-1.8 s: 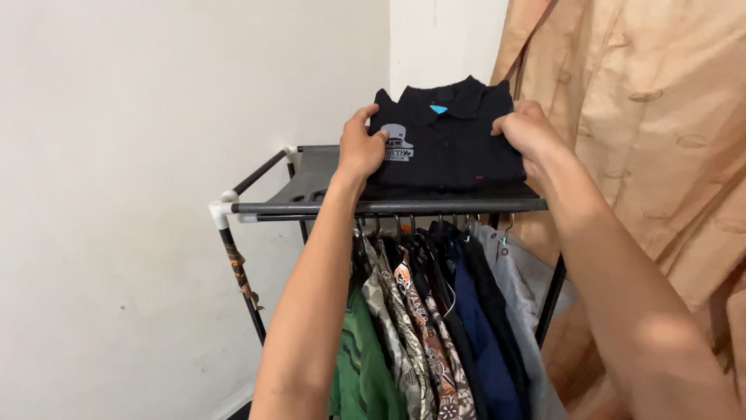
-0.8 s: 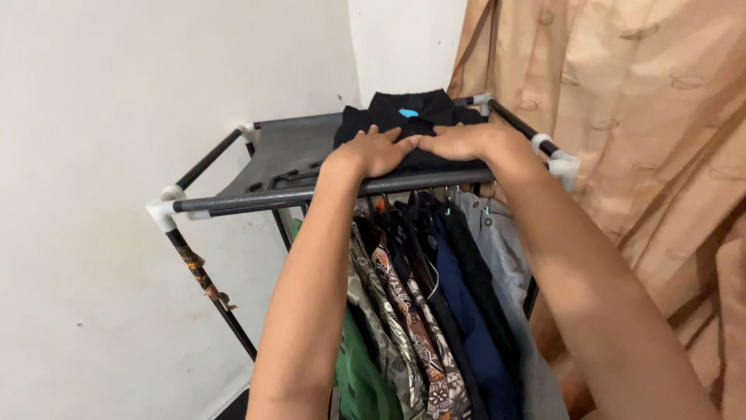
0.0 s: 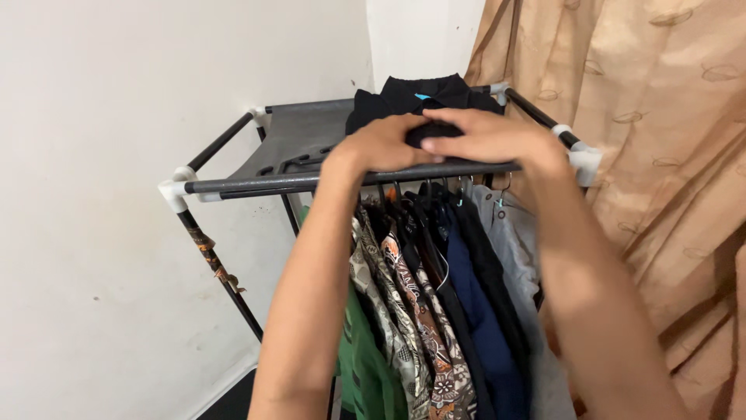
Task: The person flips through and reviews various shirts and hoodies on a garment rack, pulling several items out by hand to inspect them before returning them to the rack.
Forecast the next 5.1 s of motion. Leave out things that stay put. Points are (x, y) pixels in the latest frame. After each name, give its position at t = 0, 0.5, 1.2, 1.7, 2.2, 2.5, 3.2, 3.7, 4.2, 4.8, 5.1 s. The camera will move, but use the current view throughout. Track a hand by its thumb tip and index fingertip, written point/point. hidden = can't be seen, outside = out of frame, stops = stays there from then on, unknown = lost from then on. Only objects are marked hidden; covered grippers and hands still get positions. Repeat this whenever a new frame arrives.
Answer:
black hoodie on hanger: (495, 280) (495, 280) (495, 280) (495, 280) (495, 280) (495, 280) (503, 376) (505, 372) (512, 358) (506, 335) (510, 340)
left hand: (437, 159)/(426, 118) (393, 150)/(410, 128) (448, 266)/(451, 233) (472, 316)/(455, 285) (490, 340)/(479, 309) (542, 368)/(533, 326) (496, 334)/(479, 324) (484, 321)/(482, 315) (493, 300)/(486, 294) (513, 362)/(508, 354) outside/(539, 389)
right hand: (431, 145)/(430, 116) (495, 138)/(457, 124) (470, 262)/(460, 249) (490, 305)/(474, 291) (535, 347)/(517, 331) (543, 343)/(538, 322) (522, 340)/(512, 307) (500, 287)/(491, 263) (497, 270)/(490, 238) (487, 299)/(480, 268) (517, 332)/(509, 279)

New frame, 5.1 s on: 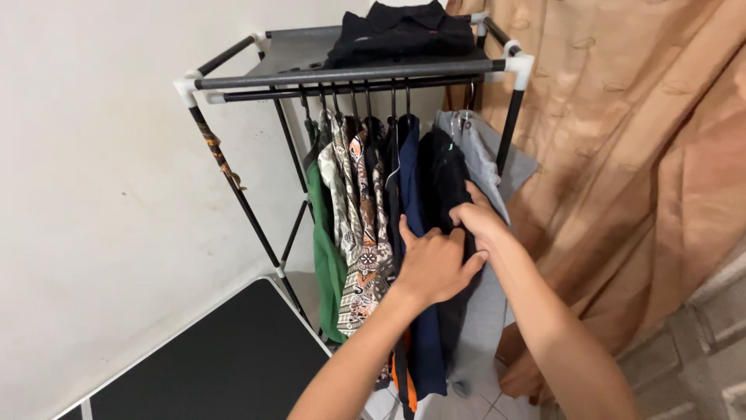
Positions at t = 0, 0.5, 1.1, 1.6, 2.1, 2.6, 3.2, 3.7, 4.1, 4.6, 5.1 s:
black hoodie on hanger: (452, 228) (478, 296) (492, 327) (513, 419) outside outside outside outside outside outside outside
left hand: (480, 256)/(454, 241) (464, 267)/(460, 243) (458, 292)/(456, 270) (456, 348)/(457, 319) (453, 381)/(475, 349) (454, 417)/(455, 407) outside outside outside outside outside
right hand: (455, 217)/(458, 181) (480, 263)/(473, 215) (500, 316)/(494, 262) (525, 404)/(511, 339) outside outside outside/(570, 419) outside/(578, 394) outside/(520, 411) outside/(485, 402) (488, 400)/(487, 387)

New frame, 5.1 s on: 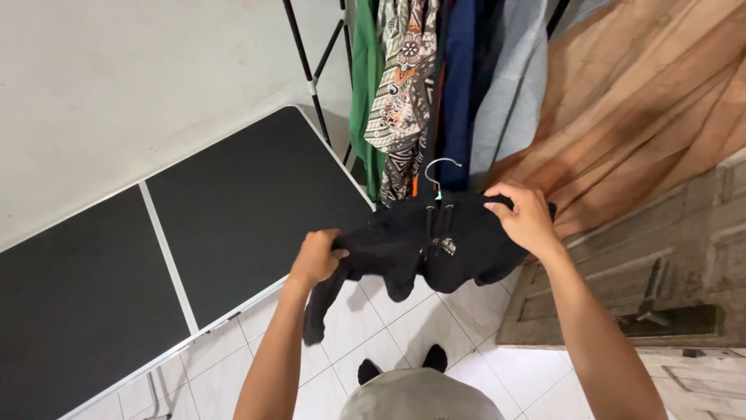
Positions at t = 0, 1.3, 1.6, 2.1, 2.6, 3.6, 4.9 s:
black hoodie on hanger: (429, 243) (409, 237) (405, 240) (405, 242) (404, 247) (422, 236) (364, 216)
left hand: (348, 251)/(343, 238) (339, 213)/(333, 220) (355, 223)/(346, 231) (355, 222)/(347, 227) (374, 223)/(359, 230) (311, 238)/(312, 234) (307, 198)/(295, 214)
right hand: (487, 204)/(489, 194) (512, 208)/(513, 211) (481, 216)/(483, 190) (467, 211)/(471, 201) (420, 222)/(436, 209) (465, 197)/(477, 193) (353, 106)/(346, 99)

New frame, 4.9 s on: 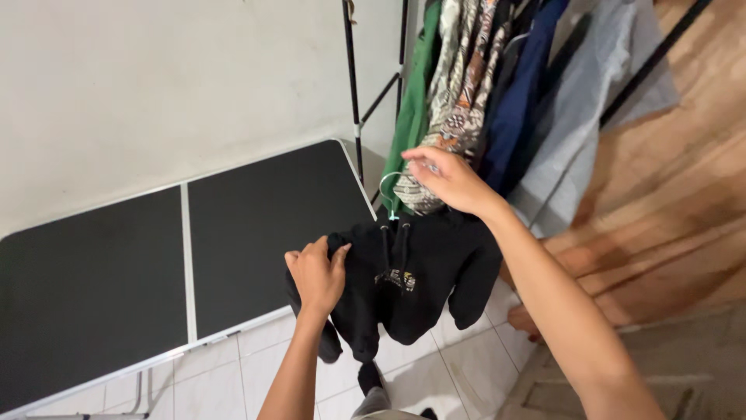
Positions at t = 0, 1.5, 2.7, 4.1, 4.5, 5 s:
black hoodie on hanger: (399, 274) (376, 206) (383, 129) (371, 70) (358, 71) (360, 96)
left hand: (346, 245)/(331, 258) (333, 177)/(318, 190) (365, 108)/(365, 96) (344, 30)/(334, 30) (323, 56)/(315, 50) (317, 96)/(300, 85)
right hand: (413, 170)/(406, 159) (448, 141)/(458, 133) (412, 52)/(417, 40) (430, 36)/(454, 25) (398, 59)/(418, 39) (370, 117)/(382, 94)

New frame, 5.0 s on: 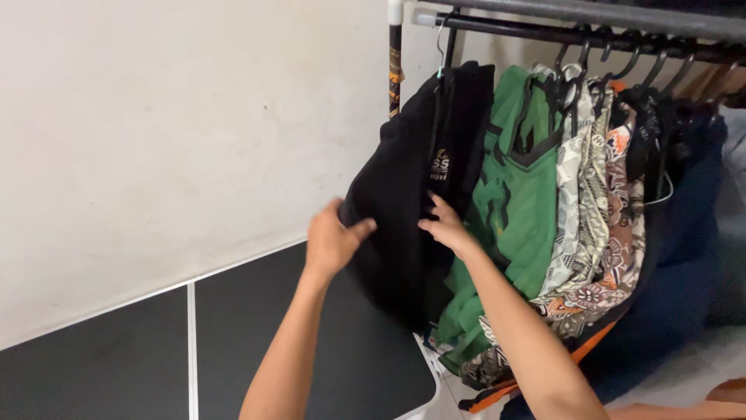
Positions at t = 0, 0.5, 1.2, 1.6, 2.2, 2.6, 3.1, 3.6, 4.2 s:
gray hoodie on hanger: (717, 315) (717, 315) (717, 315) (717, 315) (717, 315) (717, 315) (717, 315) outside outside
left hand: (367, 226)/(345, 209) (326, 233)/(310, 224) (351, 256)/(328, 229) (376, 259)/(376, 251) (379, 231)/(344, 201) (518, 239)/(528, 219) (729, 277)/(742, 248) outside (714, 274)/(711, 265)
right hand: (421, 224)/(431, 192) (412, 213)/(428, 194) (402, 262)/(413, 225) (394, 282)/(409, 244) (429, 231)/(436, 199) (544, 225)/(546, 196) outside (739, 238)/outside outside/(740, 212)

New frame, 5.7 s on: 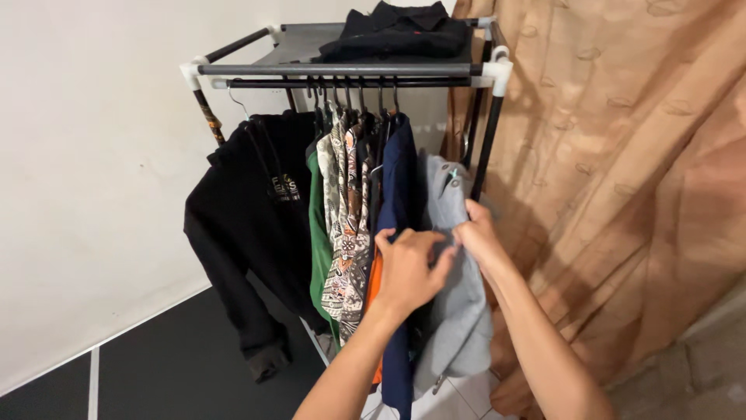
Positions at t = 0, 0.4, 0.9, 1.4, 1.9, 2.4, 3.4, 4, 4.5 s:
gray hoodie on hanger: (455, 274) (465, 311) (478, 369) outside (471, 419) (405, 395) (351, 352) (344, 348) (300, 342)
left hand: (451, 254)/(445, 245) (425, 253)/(426, 226) (419, 284)/(439, 244) (446, 342)/(441, 334) (440, 408)/(434, 380) (370, 371)/(359, 363) (303, 340)/(293, 335) (286, 333)/(274, 326) (248, 310)/(235, 309)
right hand: (458, 227)/(448, 216) (473, 285)/(459, 262) (507, 363)/(482, 331) outside/(531, 397) (556, 403)/(546, 389) (473, 352)/(474, 323) (356, 378)/(377, 357) (390, 361)/(401, 363) (393, 410)/(396, 407)

